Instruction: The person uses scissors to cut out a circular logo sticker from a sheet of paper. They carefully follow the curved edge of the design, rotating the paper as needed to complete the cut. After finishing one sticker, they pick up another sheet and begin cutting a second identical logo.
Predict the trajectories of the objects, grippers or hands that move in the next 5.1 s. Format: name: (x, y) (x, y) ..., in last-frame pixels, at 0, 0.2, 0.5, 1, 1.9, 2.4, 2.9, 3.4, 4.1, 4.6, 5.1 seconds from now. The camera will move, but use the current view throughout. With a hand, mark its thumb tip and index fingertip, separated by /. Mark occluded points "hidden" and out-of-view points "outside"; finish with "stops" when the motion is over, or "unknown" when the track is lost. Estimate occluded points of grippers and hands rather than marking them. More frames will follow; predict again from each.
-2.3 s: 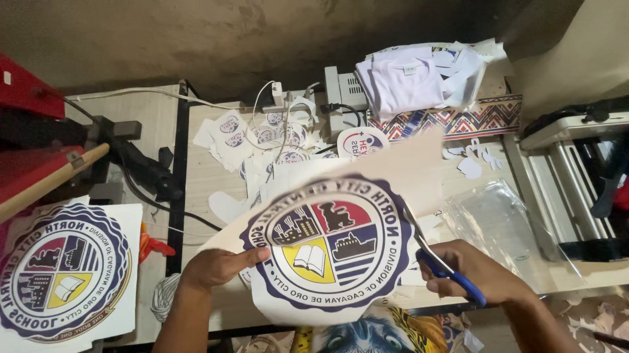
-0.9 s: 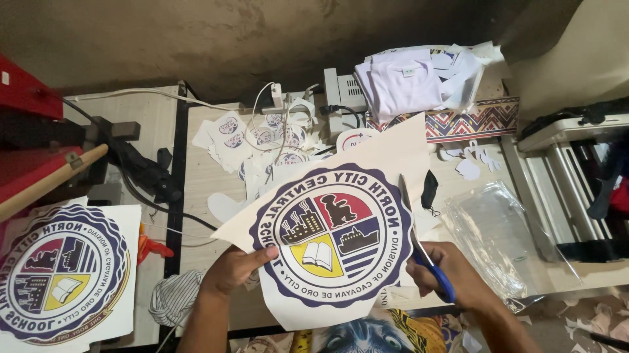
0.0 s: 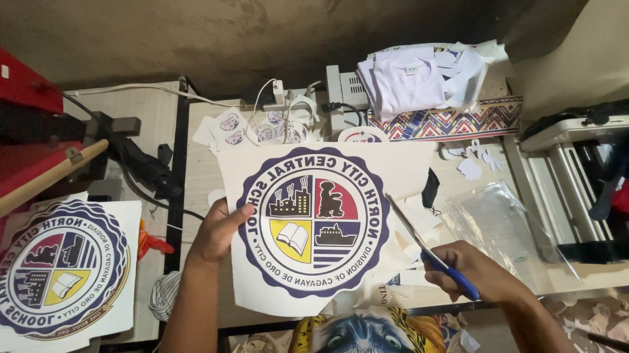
paper sheet with round school logo: (313, 220) (312, 198) (315, 186) (316, 183) (325, 199) (322, 199) (322, 203) (324, 205) (319, 192) (323, 197) (323, 196)
blue-handled scissors: (425, 250) (410, 248) (393, 252) (395, 246) (385, 241) (385, 239) (383, 240) (384, 242) (391, 238) (399, 232) (409, 238)
left hand: (249, 208)/(263, 201) (258, 220)/(282, 201) (313, 256)/(320, 214) (311, 233)/(325, 207) (332, 239)/(340, 244) (334, 239)/(345, 246) (339, 242)/(353, 256) (346, 244)/(356, 250) (328, 236)/(338, 244) (327, 239)/(337, 243) (323, 240)/(327, 244)
right hand: (424, 274)/(435, 280) (405, 274)/(414, 279) (385, 270)/(392, 278) (386, 266)/(390, 268) (378, 266)/(381, 267) (377, 263)/(378, 266) (370, 256)/(371, 263) (367, 250)/(364, 260) (379, 261)/(383, 265) (392, 259)/(393, 261) (407, 262)/(415, 266)

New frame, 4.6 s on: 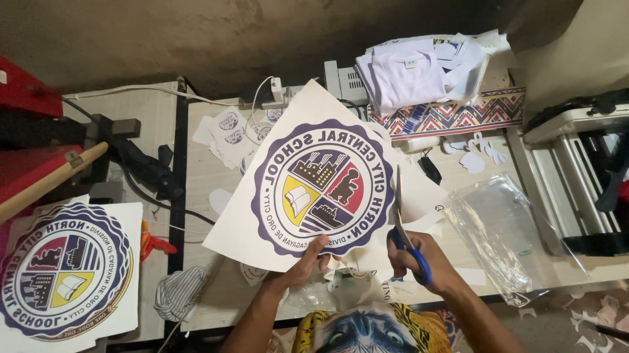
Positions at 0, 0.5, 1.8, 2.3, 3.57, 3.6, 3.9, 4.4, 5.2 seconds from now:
paper sheet with round school logo: (322, 194) (322, 193) (333, 207) (324, 194) (329, 198) (329, 198) (336, 203) (338, 209) (334, 209)
blue-handled scissors: (400, 228) (410, 234) (400, 241) (403, 229) (421, 233) (421, 233) (417, 233) stops
left hand: (327, 237)/(337, 240) (322, 238)/(327, 241) (343, 250)/(352, 252) (319, 234)/(330, 231) (310, 237)/(313, 218) (310, 237)/(313, 217) (317, 243)/(324, 227) (323, 249)/(332, 241) (321, 249)/(329, 254)
right hand: (393, 256)/(394, 257) (408, 258)/(416, 262) (378, 244)/(378, 251) (390, 250)/(397, 257) (419, 260)/(425, 262) (419, 261)/(425, 262) (410, 261)/(410, 257) (400, 255)/(399, 258) (400, 252)/(405, 262)

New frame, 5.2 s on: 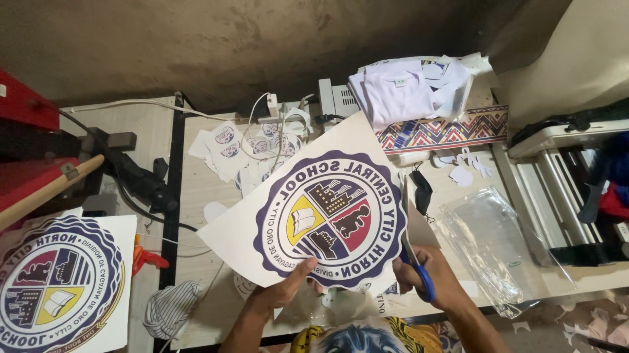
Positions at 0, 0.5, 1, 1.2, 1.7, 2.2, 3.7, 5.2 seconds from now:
paper sheet with round school logo: (328, 220) (319, 219) (315, 219) (320, 225) (324, 227) (334, 232) (314, 230) (321, 210)
blue-handled scissors: (408, 245) (414, 248) (427, 251) (420, 250) (411, 245) (413, 261) (432, 255) (399, 259)
left hand: (315, 260)/(324, 264) (301, 257)/(307, 246) (291, 255)/(297, 249) (293, 258)/(300, 247) (300, 262)/(304, 257) (316, 270)/(323, 252) (276, 256)/(284, 229) (302, 248)/(300, 230)
right hand: (392, 262)/(397, 272) (410, 274)/(416, 278) (425, 275)/(439, 279) (419, 279)/(428, 279) (409, 271)/(414, 272) (389, 268)/(389, 265) (434, 281)/(443, 285) (390, 280)/(393, 283)

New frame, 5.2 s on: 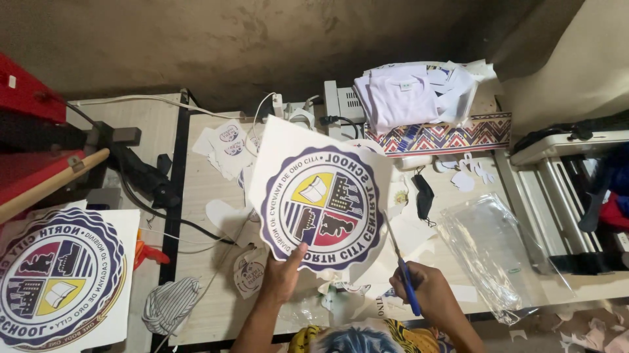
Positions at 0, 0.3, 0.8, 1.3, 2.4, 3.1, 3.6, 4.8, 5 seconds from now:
paper sheet with round school logo: (324, 209) (321, 205) (330, 211) (329, 210) (341, 222) (332, 216) (334, 220) stops
blue-handled scissors: (401, 260) (399, 264) (402, 259) (405, 259) (405, 271) (408, 254) (413, 247) stops
left hand: (305, 246)/(303, 229) (296, 240)/(299, 228) (298, 241)/(302, 246) (300, 241)/(304, 242) (323, 257)/(333, 259) (309, 251)/(317, 249) (306, 252)/(313, 250) (297, 247)/(301, 240) (297, 248)/(303, 242)
right hand: (391, 281)/(395, 284) (387, 286)/(391, 289) (398, 289)/(397, 288) (403, 289)/(407, 289) (382, 268)/(383, 274) (393, 271)/(397, 278) (399, 269)/(402, 273) (415, 285)/(413, 277) (412, 281)/(414, 281)

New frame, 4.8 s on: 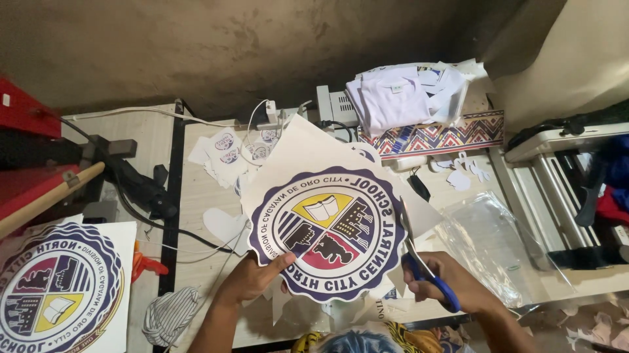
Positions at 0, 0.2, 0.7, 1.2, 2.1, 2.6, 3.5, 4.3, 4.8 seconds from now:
paper sheet with round school logo: (327, 229) (326, 228) (333, 231) (329, 229) (314, 230) (316, 198) (335, 215) (330, 222) (331, 226)
blue-handled scissors: (413, 253) (410, 252) (413, 266) (412, 258) (437, 258) (417, 257) (416, 262) (411, 257) (407, 260)
left hand: (291, 254)/(296, 246) (291, 254)/(298, 248) (303, 262)/(314, 252) (296, 259)/(304, 250) (272, 251)/(277, 240) (254, 272)/(277, 222) (304, 248)/(306, 238) (299, 254)/(305, 244) (303, 265)/(310, 257)
right hand: (411, 287)/(409, 279) (408, 283)/(410, 283) (390, 274)/(387, 275) (397, 271)/(403, 282) (440, 287)/(455, 290) (411, 283)/(417, 287) (406, 288)/(412, 287) (407, 285)/(408, 286) (390, 278)/(397, 288)

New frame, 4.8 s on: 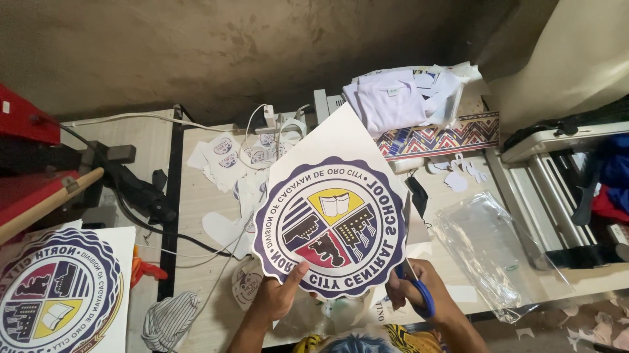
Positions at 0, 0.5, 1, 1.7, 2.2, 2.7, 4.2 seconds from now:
paper sheet with round school logo: (330, 227) (332, 231) (324, 228) (325, 232) (321, 233) (326, 238) (318, 234)
blue-handled scissors: (406, 261) (408, 271) (406, 260) (410, 256) (418, 258) (412, 257) (419, 258)
left hand: (303, 266)/(310, 259) (308, 269)/(317, 265) (292, 262)/(298, 249) (289, 261)/(296, 250) (282, 257)/(290, 243) (287, 261)/(293, 249) (273, 251)/(279, 234)
right hand: (389, 278)/(396, 288) (384, 280)/(390, 293) (393, 283)/(401, 292) (403, 286)/(403, 285) (422, 289)/(434, 292) (408, 291)/(412, 289) (413, 285)/(421, 291)

